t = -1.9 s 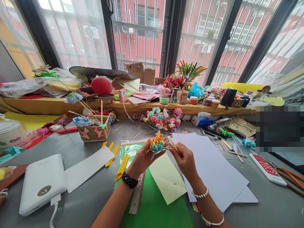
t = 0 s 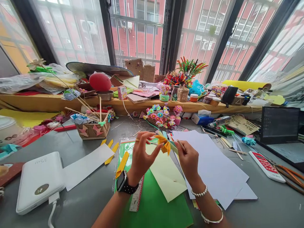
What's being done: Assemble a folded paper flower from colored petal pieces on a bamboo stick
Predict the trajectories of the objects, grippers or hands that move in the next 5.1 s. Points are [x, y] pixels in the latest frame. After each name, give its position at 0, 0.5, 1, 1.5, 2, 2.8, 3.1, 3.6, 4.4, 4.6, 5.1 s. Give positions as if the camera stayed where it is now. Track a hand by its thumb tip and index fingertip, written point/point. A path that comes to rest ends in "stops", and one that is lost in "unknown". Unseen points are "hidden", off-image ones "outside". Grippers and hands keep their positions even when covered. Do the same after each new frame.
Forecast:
teal and yellow paper flower: [164, 142] [166, 141] [165, 147] [165, 151] [166, 153] [163, 168] [162, 164] [161, 162] [159, 163] [159, 163] [162, 156]
bamboo stick: [181, 146] [176, 149] [175, 147] [173, 148] [180, 152] [172, 154] [170, 152] [175, 156] [175, 158] [175, 158] [176, 154]
left hand: [161, 145]/[156, 138] [165, 149]/[169, 141] [166, 149]/[167, 145] [167, 150]/[169, 146] [168, 150]/[167, 149] [167, 159]/[162, 158] [165, 155]/[162, 155] [163, 154]/[158, 154] [161, 155]/[156, 155] [160, 155]/[157, 156] [163, 151]/[161, 146]
right hand: [176, 145]/[174, 146] [174, 148]/[171, 147] [170, 148]/[166, 143] [170, 148]/[165, 143] [169, 147]/[167, 147] [166, 156]/[166, 156] [165, 154]/[165, 155] [164, 155]/[163, 153] [164, 155]/[162, 156] [164, 156]/[162, 155] [167, 150]/[165, 151]

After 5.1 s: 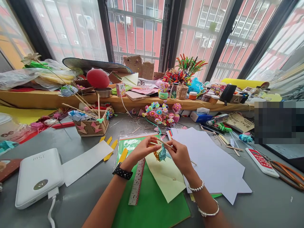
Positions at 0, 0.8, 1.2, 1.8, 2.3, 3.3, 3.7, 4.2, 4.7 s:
bamboo stick: [175, 150] [171, 147] [169, 146] [169, 145] [175, 151] [170, 147] stops
left hand: [162, 147]/[160, 142] [163, 157]/[164, 145] [163, 156]/[163, 145] [162, 156]/[162, 146] [162, 153]/[162, 143] [160, 150]/[160, 149] [161, 149]/[158, 150] [160, 150]/[158, 150] [159, 150]/[157, 151]
right hand: [165, 146]/[164, 148] [166, 148]/[163, 148] [166, 148]/[162, 147] [166, 148]/[162, 145] [166, 147]/[163, 142] [164, 149]/[162, 150] stops

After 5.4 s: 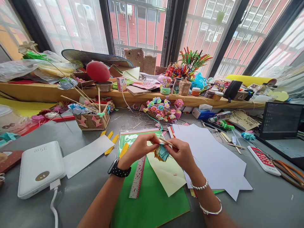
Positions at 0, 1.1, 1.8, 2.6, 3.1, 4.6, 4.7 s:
teal and yellow paper flower: [161, 152] [162, 153] [161, 156] [161, 159] [161, 158] [164, 141] [164, 141]
bamboo stick: [168, 144] [170, 145] [170, 146] [169, 147] [169, 146] [177, 141] [177, 141]
left hand: [158, 144]/[158, 146] [160, 144]/[159, 144] [161, 145]/[159, 146] [161, 149]/[159, 150] [160, 148]/[158, 150] [167, 149]/[164, 139] [168, 149]/[165, 138]
right hand: [165, 146]/[163, 146] [167, 147]/[163, 148] [166, 148]/[165, 152] [165, 151]/[166, 155] [165, 151]/[166, 155] [171, 142]/[168, 142] [171, 142]/[168, 142]

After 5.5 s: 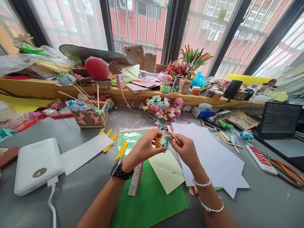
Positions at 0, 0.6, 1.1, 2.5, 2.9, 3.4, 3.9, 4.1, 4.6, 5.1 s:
teal and yellow paper flower: [161, 141] [164, 137] [163, 139] [157, 140] [157, 143] [162, 133] [160, 135] [160, 135] [162, 134] [162, 133]
bamboo stick: [176, 139] [182, 138] [184, 137] [182, 140] [174, 144] stops
left hand: [167, 149]/[164, 138] [167, 145]/[165, 132] [167, 148]/[167, 136] [158, 129]/[162, 139] [150, 126]/[161, 140] [160, 135]/[163, 133] [162, 134]/[158, 136] [162, 134]/[159, 139] [161, 129]/[163, 132] [168, 142]/[165, 135]
right hand: [170, 140]/[166, 138] [173, 137]/[170, 135] [172, 138]/[170, 137] [170, 140]/[165, 136] [168, 145]/[170, 146] [167, 143]/[167, 146] [165, 142]/[165, 147] [165, 141]/[166, 147] [165, 142]/[166, 143] [168, 141]/[166, 143]

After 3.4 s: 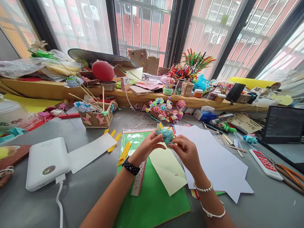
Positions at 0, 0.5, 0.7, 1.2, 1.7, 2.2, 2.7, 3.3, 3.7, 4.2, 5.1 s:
teal and yellow paper flower: [165, 134] [163, 136] [163, 136] [165, 136] [165, 135] [161, 136] [156, 134] [155, 137] [160, 133] [165, 135] [164, 135]
bamboo stick: [178, 144] [177, 144] [177, 144] [176, 145] [178, 144] [185, 146] [185, 148] [180, 147] [182, 144] [180, 143] [188, 134]
left hand: [164, 136]/[166, 135] [165, 135]/[161, 138] [165, 135]/[162, 140] [164, 131]/[166, 134] [171, 144]/[168, 137] [159, 139]/[164, 133] [150, 130]/[161, 133] [150, 132]/[161, 136] [162, 133]/[162, 135] [169, 136]/[164, 136] [167, 138]/[164, 130]
right hand: [170, 144]/[169, 148] [168, 143]/[168, 148] [168, 143]/[168, 148] [168, 143]/[169, 144] [171, 142]/[169, 144] [178, 139]/[173, 147] [176, 139]/[172, 148] [173, 140]/[170, 147] [171, 141]/[172, 142] [169, 143]/[172, 137] [185, 137]/[176, 134]

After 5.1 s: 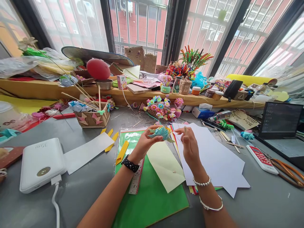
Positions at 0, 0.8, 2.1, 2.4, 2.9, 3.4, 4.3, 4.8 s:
bamboo stick: [185, 131] [187, 145] [186, 143] [183, 143] [185, 145] [182, 147] [180, 148] [188, 144]
left hand: [164, 136]/[161, 128] [166, 139]/[161, 127] [164, 138]/[159, 124] [166, 141]/[164, 140] [166, 139]/[165, 141] stops
right hand: [182, 134]/[174, 132] [171, 139]/[169, 138] [172, 138]/[167, 136] [169, 140]/[165, 138] [169, 140]/[164, 138] [170, 138]/[167, 141] [168, 141]/[167, 144] [166, 140]/[164, 142]

